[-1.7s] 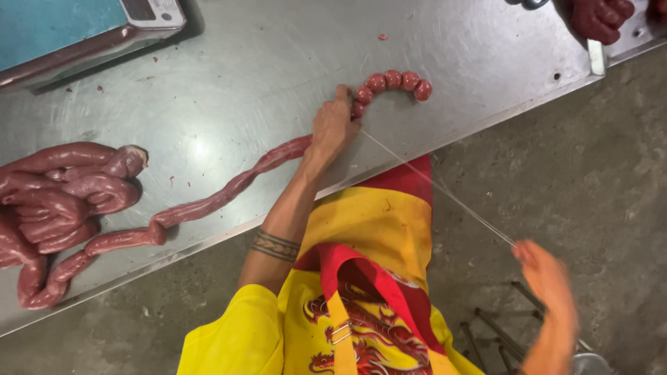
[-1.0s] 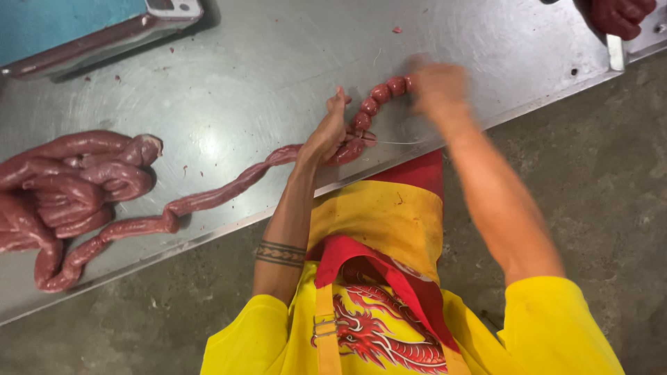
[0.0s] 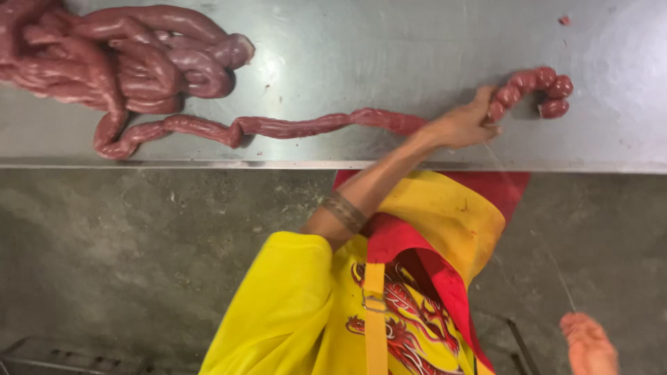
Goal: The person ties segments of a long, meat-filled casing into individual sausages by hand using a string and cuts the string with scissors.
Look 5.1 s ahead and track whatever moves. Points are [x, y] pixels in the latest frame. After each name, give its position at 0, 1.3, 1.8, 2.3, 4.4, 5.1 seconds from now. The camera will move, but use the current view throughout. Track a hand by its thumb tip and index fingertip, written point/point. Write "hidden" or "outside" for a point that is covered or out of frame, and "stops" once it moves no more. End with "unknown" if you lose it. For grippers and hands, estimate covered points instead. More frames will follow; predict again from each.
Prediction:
long meat-filled sausage casing: [375, 119] [389, 79] [398, 81] [385, 74] [355, 102] [352, 96]
left hand: [498, 136]/[495, 111] [378, 93]/[371, 74] [389, 100]/[379, 77] [388, 95]/[367, 59] [347, 121]/[339, 101] [324, 131]/[317, 117]
right hand: [583, 312]/[574, 304] outside unknown

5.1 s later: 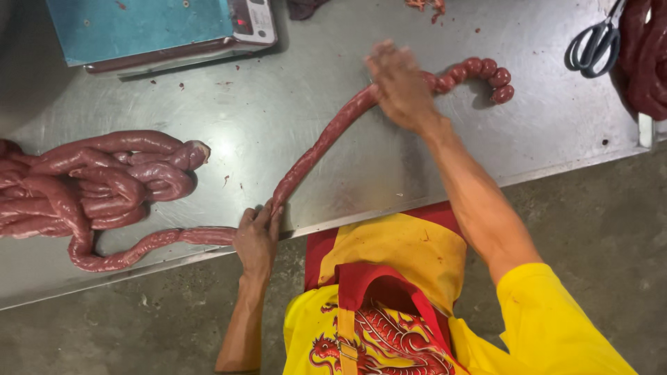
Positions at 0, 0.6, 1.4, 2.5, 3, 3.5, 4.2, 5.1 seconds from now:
long meat-filled sausage casing: [297, 174] [316, 163] [310, 159] [315, 157] [306, 182] [300, 184] [307, 171] [325, 139]
left hand: [278, 211]/[268, 199] [289, 207]/[286, 197] [303, 181]/[295, 166] [288, 198]/[278, 185] [283, 210]/[273, 200] [277, 217]/[267, 203] [279, 208]/[271, 190] [425, 93]/[434, 87]
right hand: [373, 88]/[371, 57] [276, 208]/[261, 180] [317, 131]/[309, 101] [351, 112]/[340, 85] unknown

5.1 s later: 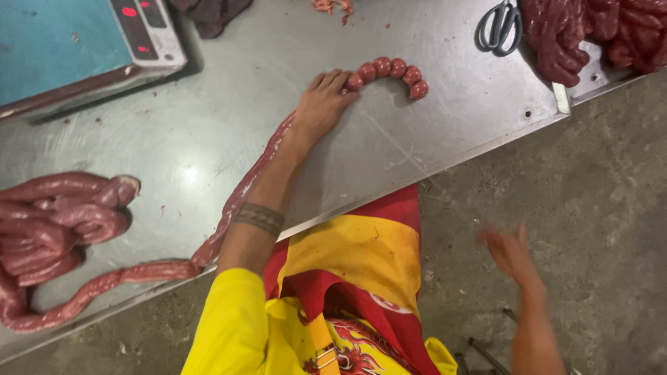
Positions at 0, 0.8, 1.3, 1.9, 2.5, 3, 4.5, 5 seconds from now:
long meat-filled sausage casing: [261, 167] [245, 192] [182, 264] [240, 183] [239, 202] [201, 241] [227, 204] [223, 208]
thin white string: [401, 151] [340, 137] [406, 196] [389, 164] [374, 132] [390, 221] [370, 191] [404, 186]
left hand: [347, 103]/[356, 96] [325, 103]/[320, 86] [326, 122]/[339, 117] [318, 114]/[326, 108] [312, 123]/[301, 81] [296, 118]/[306, 97] [291, 150]/[308, 138] [284, 127]/[295, 117]
right hand: [524, 224]/[548, 211] [343, 199]/[347, 151] [492, 268]/[486, 267] [482, 212]/[464, 201] [388, 64]/[394, 40] [509, 304]/[495, 310] [409, 141]/[440, 116] [469, 263]/[463, 261]

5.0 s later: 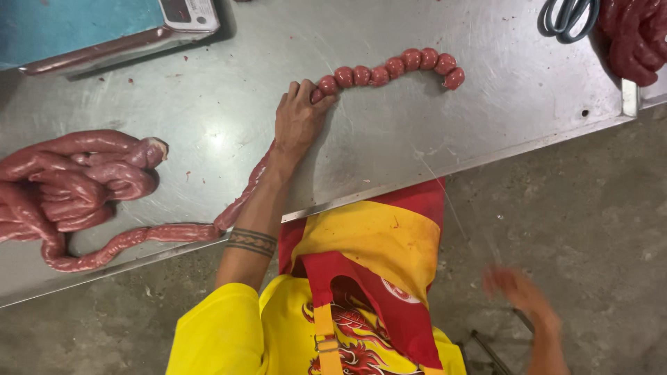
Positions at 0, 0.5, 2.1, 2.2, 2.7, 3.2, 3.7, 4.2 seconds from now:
long meat-filled sausage casing: [254, 182] [247, 204] [238, 207] [225, 213] [234, 212] [230, 214] [235, 213] [237, 164]
thin white string: [438, 182] [407, 128] [401, 196] [374, 189] [391, 136] [377, 190] [354, 172] [368, 172]
left hand: [323, 108]/[335, 99] [318, 122]/[303, 77] [292, 125]/[285, 107] [303, 134]/[319, 124] [293, 152]/[266, 116] [285, 141]/[279, 128] [290, 151]/[284, 140] [299, 101]/[293, 107]
right hand: [493, 271]/[487, 268] [509, 72]/[522, 61] [501, 308]/[488, 295] [520, 337]/[514, 342] [482, 79]/[483, 66] [516, 305]/[512, 298] [497, 172]/[501, 164] [498, 236]/[501, 222]

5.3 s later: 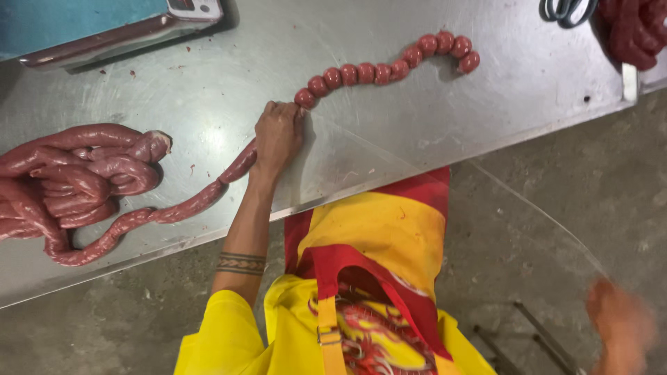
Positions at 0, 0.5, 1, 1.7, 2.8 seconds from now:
long meat-filled sausage casing: [240, 165] [240, 170] [242, 177] [221, 195] [233, 176]
thin white string: [479, 169] [410, 144] [429, 195] [459, 272] hidden
left hand: [301, 115]/[298, 120] [307, 144]/[294, 117] [308, 131]/[289, 103] [295, 102]/[296, 92] [297, 151]/[288, 135]
right hand: [517, 286]/[519, 267] [610, 137]/[616, 135] [433, 286]/[423, 258] [505, 320]/[494, 322] [559, 41]/[566, 46]

